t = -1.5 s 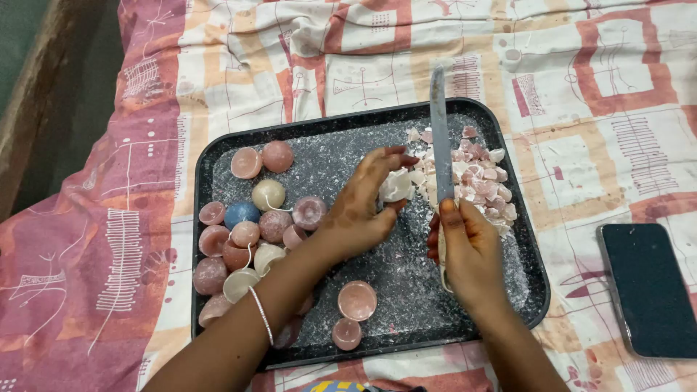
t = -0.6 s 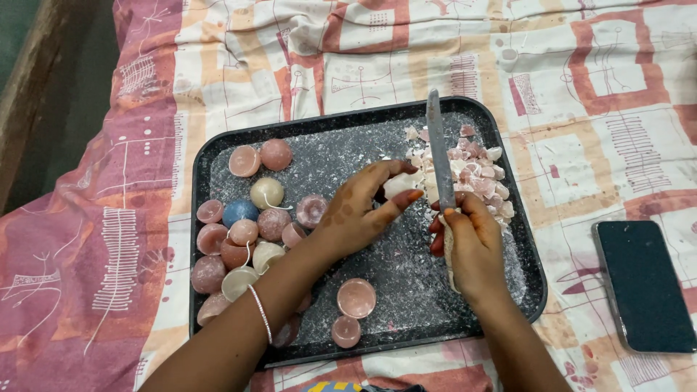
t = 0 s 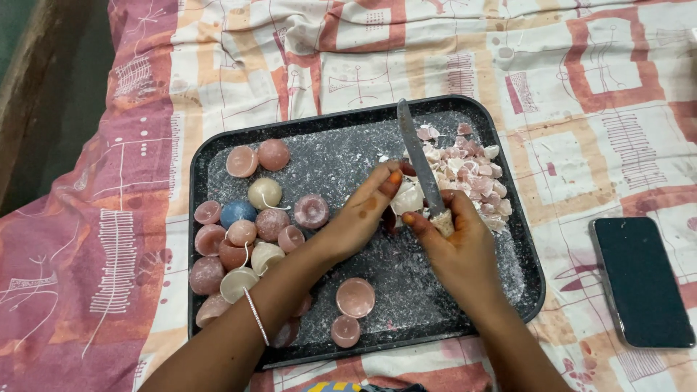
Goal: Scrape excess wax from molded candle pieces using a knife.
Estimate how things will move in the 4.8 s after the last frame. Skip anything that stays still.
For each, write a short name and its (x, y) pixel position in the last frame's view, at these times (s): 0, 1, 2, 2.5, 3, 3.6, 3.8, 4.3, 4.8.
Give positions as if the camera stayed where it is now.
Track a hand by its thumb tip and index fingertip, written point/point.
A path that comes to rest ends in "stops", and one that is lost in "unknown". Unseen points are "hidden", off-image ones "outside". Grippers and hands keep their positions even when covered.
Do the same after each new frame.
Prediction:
table knife with pale handle: (428, 185) (430, 187) (421, 191) (419, 190) (421, 186) (417, 177) (411, 178) (388, 171) (394, 169)
white molded wax candle piece: (406, 198) (417, 212) (416, 226) (421, 227) (421, 223) (414, 203) (411, 200) (393, 179) (402, 183)
left hand: (394, 176)/(416, 176) (428, 229)/(426, 190) (429, 248)/(437, 204) (431, 247)/(427, 221) (430, 242)/(439, 201) (426, 211)/(426, 188) (422, 154)/(422, 138) (367, 115)/(385, 129) (367, 109)/(392, 153)
right hand: (410, 217)/(422, 209) (412, 227)/(442, 220) (417, 234)/(436, 220) (403, 240)/(437, 217) (414, 236)/(436, 218) (409, 223)/(427, 210) (406, 207)/(410, 214) (402, 187)/(403, 204) (411, 181)/(397, 208)

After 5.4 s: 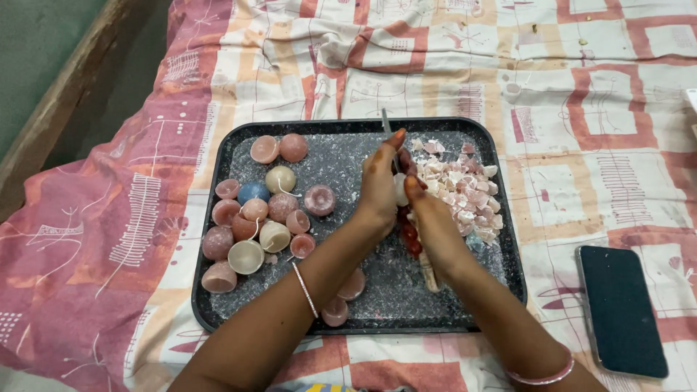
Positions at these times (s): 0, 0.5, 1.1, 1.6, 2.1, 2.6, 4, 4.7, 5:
table knife with pale handle: (400, 180) (376, 176) (377, 175) (374, 174) (376, 173) (406, 173) (473, 155) (494, 143) (492, 143)
white molded wax candle piece: (400, 189) (390, 194) (389, 191) (383, 193) (383, 194) (413, 190) (428, 166) (439, 174) (437, 165)
left hand: (386, 139)/(403, 151) (364, 136)/(376, 168) (356, 128)/(377, 159) (346, 129)/(367, 172) (352, 134)/(376, 156) (418, 169)/(427, 144) (444, 167)/(432, 132) (448, 193)/(441, 146) (451, 184)/(431, 135)
right hand: (416, 177)/(402, 215) (394, 203)/(393, 217) (388, 203)/(394, 218) (385, 204)/(398, 220) (383, 205)/(401, 221) (399, 197)/(420, 196) (447, 171)/(446, 175) (496, 158)/(472, 163) (487, 156)/(471, 174)

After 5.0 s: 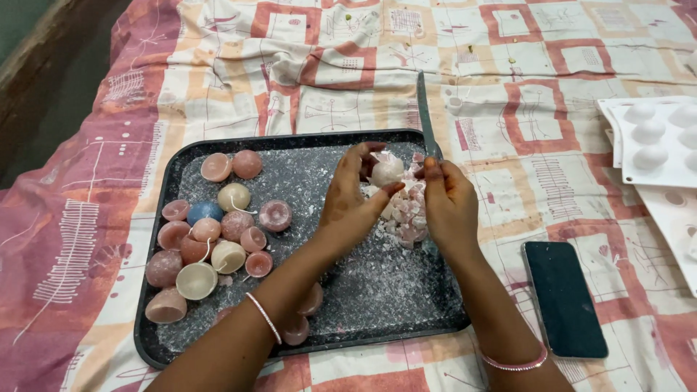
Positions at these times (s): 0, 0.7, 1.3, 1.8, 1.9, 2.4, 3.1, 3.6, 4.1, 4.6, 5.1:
table knife with pale handle: (432, 149) (406, 172) (394, 169) (399, 171) (399, 173) (405, 158) (363, 179) (352, 184) (344, 188) (358, 188) (376, 164)
white molded wax candle piece: (387, 171) (383, 180) (384, 185) (397, 195) (397, 200) (399, 183) (363, 204) (361, 206) (355, 208) (359, 199) (377, 192)
left hand: (401, 187)/(379, 143) (367, 167)/(384, 167) (400, 190)/(389, 171) (409, 201)/(403, 178) (412, 200)/(403, 180) (410, 189)/(400, 173) (356, 149)/(374, 152) (334, 145)/(349, 180) (317, 143)/(342, 180) (349, 145)/(361, 165) (388, 171)/(388, 161)
right hand: (430, 160)/(418, 178) (375, 199)/(406, 192) (389, 204)/(407, 194) (388, 208)/(403, 187) (390, 210)/(404, 185) (394, 201)/(421, 161) (352, 221)/(363, 205) (352, 210)/(365, 203) (350, 210)/(361, 213) (359, 200)/(364, 228) (364, 206)/(387, 189)

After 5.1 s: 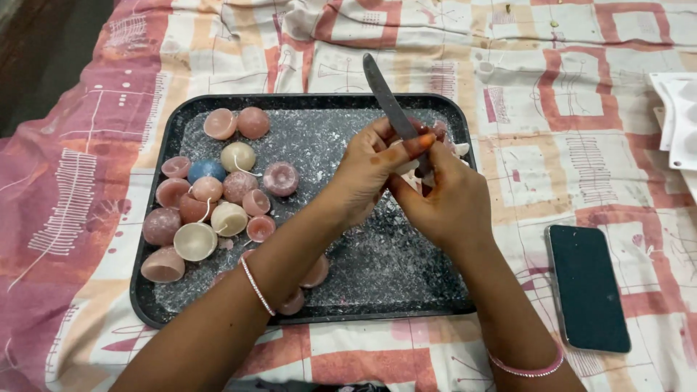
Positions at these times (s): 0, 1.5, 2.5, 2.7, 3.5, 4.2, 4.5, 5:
table knife with pale handle: (408, 133) (406, 159) (368, 155) (364, 147) (365, 158) (372, 168) stops
white molded wax candle piece: (406, 163) (398, 179) (381, 183) (376, 172) stops
left hand: (422, 141)/(422, 129) (400, 148)/(428, 130) (348, 103)/(367, 123) (338, 99)/(351, 84) (359, 127)/(370, 137) (359, 124)/(375, 115) (358, 125)/(371, 115) (364, 116)/(371, 138)
right hand: (390, 178)/(417, 161) (393, 186)/(396, 187) (370, 186)/(380, 171) (364, 172)/(378, 157) (371, 173)/(373, 193) (387, 167)/(377, 195) (388, 166)/(379, 200) (380, 173)/(385, 205)

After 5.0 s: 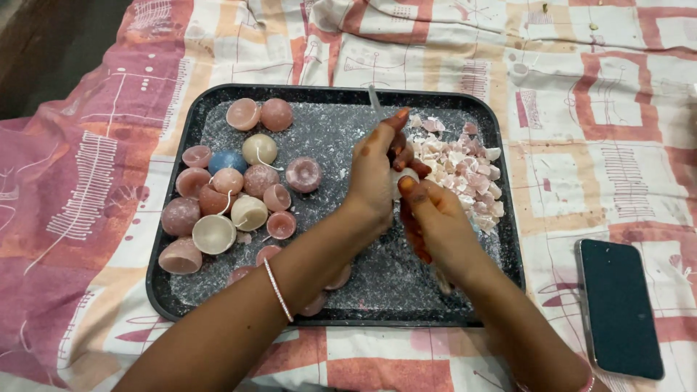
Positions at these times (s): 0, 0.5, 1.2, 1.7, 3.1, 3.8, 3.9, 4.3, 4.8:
table knife with pale handle: (400, 172) (414, 145) (409, 146) (409, 149) (411, 160) (398, 163) (395, 166) (385, 162) (384, 161)
white molded wax candle piece: (404, 181) (416, 178) (416, 182) (415, 190) (412, 191) (394, 189) (395, 192) (394, 191) (392, 187)
left hand: (396, 118)/(401, 142) (447, 158)/(447, 131) (442, 161)/(453, 144) (449, 161)/(457, 146) (414, 125)/(436, 115) (402, 119)/(417, 123) (399, 121)/(406, 162) (374, 112)/(398, 146) (358, 110)/(382, 162)
right hand: (411, 180)/(412, 214) (400, 200)/(419, 193) (404, 197)/(417, 187) (404, 200)/(417, 192) (401, 201)/(397, 195) (416, 183)/(405, 192) (408, 186)/(405, 159) (393, 199)/(391, 192) (395, 199)/(385, 190)

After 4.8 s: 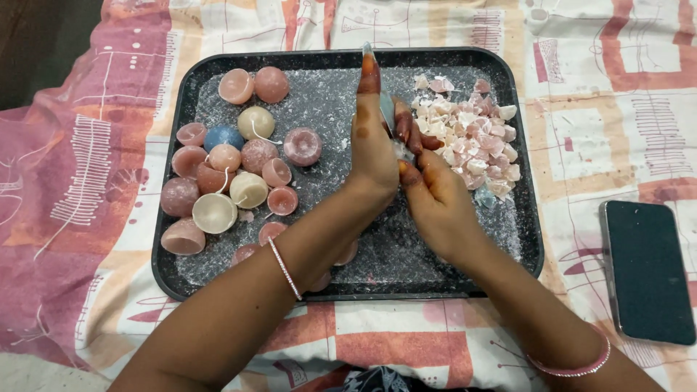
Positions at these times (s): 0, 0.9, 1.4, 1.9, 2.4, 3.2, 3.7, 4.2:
table knife with pale handle: (391, 125) (443, 89) (497, 84) (515, 81) (489, 85) (478, 103) (475, 100) (466, 102)
white molded wax candle piece: (401, 152) (428, 143) (438, 120) (451, 128) (449, 130) (445, 116) (447, 102) (431, 115)
left hand: (359, 69)/(389, 126) (445, 101)/(450, 99) (436, 127)/(462, 88) (463, 136)/(475, 48) (459, 139)/(479, 62) (435, 94)/(455, 84) (457, 112)/(450, 65) (415, 74)/(430, 90)
right hand: (404, 165)/(394, 157) (442, 128)/(442, 153) (510, 91)/(500, 129) (504, 91)/(519, 137) (494, 98)/(489, 132) (427, 129)/(468, 105) (427, 132)/(473, 123) (425, 138)/(462, 115)

